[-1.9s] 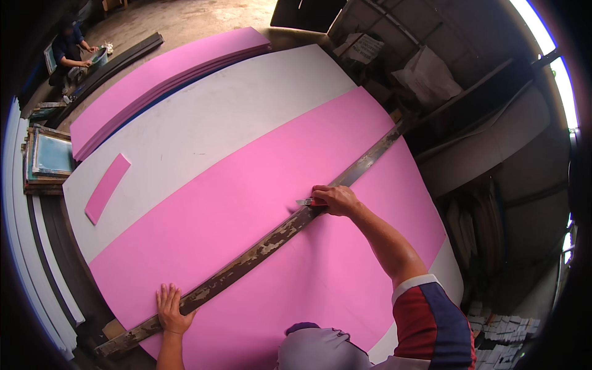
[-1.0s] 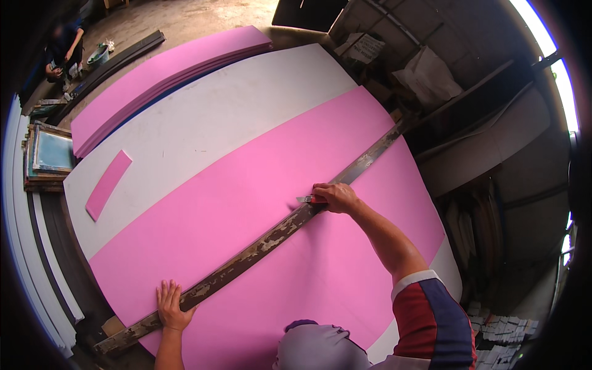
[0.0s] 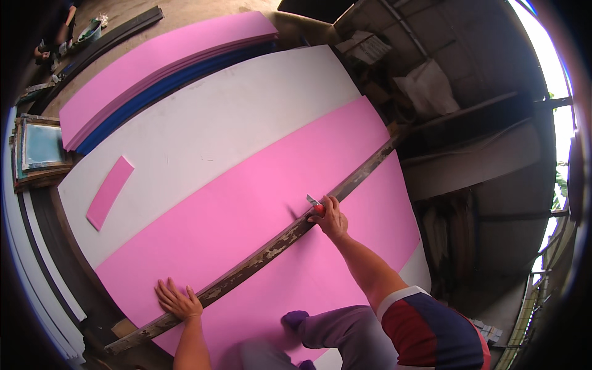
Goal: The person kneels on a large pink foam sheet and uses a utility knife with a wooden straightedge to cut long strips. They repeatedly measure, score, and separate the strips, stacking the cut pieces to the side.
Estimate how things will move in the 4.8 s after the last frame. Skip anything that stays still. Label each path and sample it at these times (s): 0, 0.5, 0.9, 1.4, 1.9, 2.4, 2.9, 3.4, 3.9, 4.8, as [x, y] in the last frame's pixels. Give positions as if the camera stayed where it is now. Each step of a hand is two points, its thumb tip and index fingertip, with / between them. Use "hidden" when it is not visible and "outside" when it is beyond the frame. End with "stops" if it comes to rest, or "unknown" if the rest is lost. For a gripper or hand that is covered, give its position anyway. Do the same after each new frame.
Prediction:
red utility knife: [317, 206] [322, 210] [231, 251] [223, 254] [198, 276] [150, 320] [157, 319] [227, 278] [309, 216] [328, 200]
long worn wooden straightedge: [276, 246] [274, 247] [240, 274] [203, 299] [187, 311] [195, 310] [196, 298] [226, 288] [265, 264] [292, 239]
left hand: [186, 287]/[167, 279] [188, 285]/[170, 276] [192, 284]/[174, 276] [146, 310]/[137, 322] [130, 334]/[145, 336] [136, 337]/[149, 334] [136, 339]/[149, 335] [132, 345]/[148, 340] [123, 337]/[132, 342] [212, 261]/[192, 266]
right hand: [310, 219]/[322, 201] [313, 214]/[325, 209] [236, 253]/[234, 243] [230, 256]/[229, 252] [202, 276]/[196, 273] [162, 321]/[150, 313] [168, 320]/[160, 312] [245, 275]/[239, 270] [326, 211]/[318, 209] [343, 198]/[338, 195]

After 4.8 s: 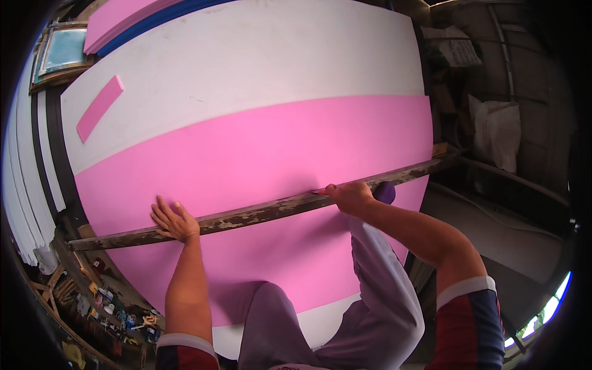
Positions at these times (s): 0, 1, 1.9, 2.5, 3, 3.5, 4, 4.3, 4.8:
red utility knife: [323, 191] [376, 181] [444, 163] [328, 168] [319, 201] [269, 193] [217, 187] [184, 190] [130, 190]
long worn wooden straightedge: [268, 211] [288, 211] [295, 212] [269, 202] [256, 226] [169, 272] stops
left hand: [176, 200]/[158, 197] [164, 206]/[149, 202] [153, 210]/[140, 206] [178, 199]/[159, 192] [199, 221]/[177, 215] [199, 207]/[154, 191] [204, 214]/[158, 194] [202, 217]/[163, 188] [106, 217]/[98, 225]
right hand: [340, 198]/[337, 191] [392, 184]/[382, 179] [454, 169]/[448, 162] [341, 175]/[343, 170] [328, 214]/[330, 210] [276, 200]/[275, 188] [227, 194]/[228, 178] [191, 199]/[193, 182] [138, 197]/[139, 190]

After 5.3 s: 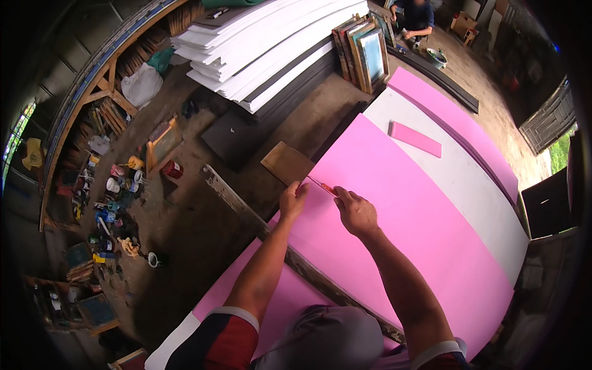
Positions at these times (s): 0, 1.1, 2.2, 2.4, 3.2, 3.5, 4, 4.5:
red utility knife: [327, 189] [376, 220] [397, 245] [393, 233] [390, 242] [426, 270] [405, 255] [426, 275]
large pink foam sheet: [324, 287] [324, 287] [323, 279] [329, 284] [326, 284] [335, 293] [336, 300] [338, 304]
left hand: [310, 184]/[304, 185] [319, 179]/[310, 186] [316, 188]/[313, 190] [342, 204]/[336, 203] [347, 213]/[339, 217] [352, 216]/[341, 219] [379, 240]/[369, 245] [377, 239]/[371, 241]
right hand: [338, 200]/[339, 191] [382, 230]/[384, 224] [406, 252]/[405, 246] [400, 244]/[401, 237] [402, 256]/[398, 247] [434, 277]/[432, 272] [417, 268]/[413, 259] [436, 285]/[434, 279]

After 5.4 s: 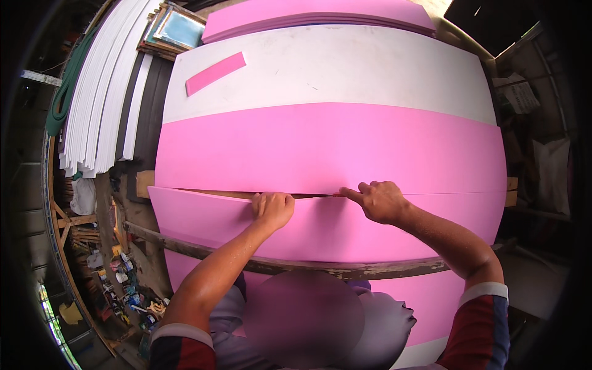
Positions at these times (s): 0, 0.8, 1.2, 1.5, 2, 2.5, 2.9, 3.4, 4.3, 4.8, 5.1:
red utility knife: [339, 194] [442, 189] [471, 198] [444, 196] [437, 197] [484, 194] [486, 196] [482, 196] [508, 194] [505, 194] [512, 192]
large pink foam sheet: [313, 258] [323, 264] [308, 260] [323, 258] [352, 260] [353, 257] [364, 260] [372, 259] [378, 258] stops
left hand: [287, 196]/[283, 205] [317, 191]/[310, 199] [390, 189]/[382, 195] [384, 193]/[377, 202] [377, 196]/[370, 196] [374, 193]/[365, 194] [429, 187]/[414, 196] [437, 196]/[424, 196] [448, 190]/[438, 198] [456, 195]/[446, 201] [454, 195]/[444, 200]
right hand: [364, 199]/[344, 188] [453, 194]/[449, 187] [477, 200]/[477, 194] [450, 197]/[445, 191] [440, 195]/[432, 190] [485, 193]/[484, 192] [485, 195]/[482, 192] [481, 194]/[478, 192] [508, 197]/[505, 193] [505, 195]/[503, 192] [511, 197]/[509, 193]

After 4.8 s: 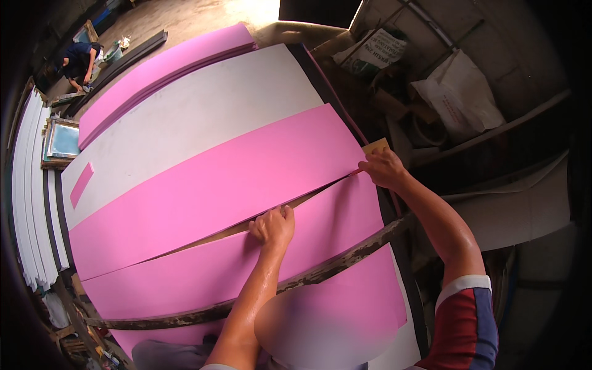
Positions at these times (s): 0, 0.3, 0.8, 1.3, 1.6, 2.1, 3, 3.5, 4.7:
red utility knife: [357, 171] [371, 163] [410, 150] [243, 238] [194, 286] [197, 294] stops
long pink foam strip: [227, 182] [227, 182] [227, 182] [227, 182] [227, 182] [197, 180] [210, 213] [231, 279] [119, 81]
large pink foam sheet: [254, 290] [251, 290] [250, 292] [210, 302] stops
left hand: [285, 207]/[282, 217] [284, 207]/[280, 216] [290, 208]/[281, 204] [175, 264]/[167, 244] [175, 266]/[160, 248] [169, 267]/[158, 254] [120, 244]/[112, 236] [86, 311]/[69, 287] [103, 122]/[92, 117]
right hand: [371, 169]/[366, 166] [384, 164]/[380, 161] [419, 152]/[418, 148] [268, 241]/[263, 225] [217, 288]/[212, 274] [205, 230]/[193, 206] [200, 215]/[190, 196] [166, 304]/[155, 263] [104, 40]/[100, 44]

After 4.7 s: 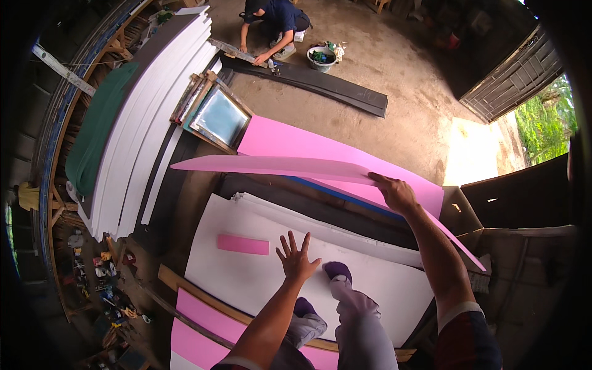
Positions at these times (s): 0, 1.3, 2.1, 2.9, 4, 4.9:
long pink foam strip: [338, 171] [333, 157] [327, 159] [327, 157] [291, 182] hidden
left hand: [319, 259]/[306, 232] [318, 252]/[293, 229] [319, 251]/[296, 228] [320, 250]/[297, 227] [287, 261]/[270, 258] [330, 326]/[319, 341]
right hand: [380, 183]/[371, 173] [354, 187]/[344, 173] [347, 189]/[344, 175] [349, 188]/[346, 173] [263, 265]/[251, 267] [278, 314]/[275, 328]

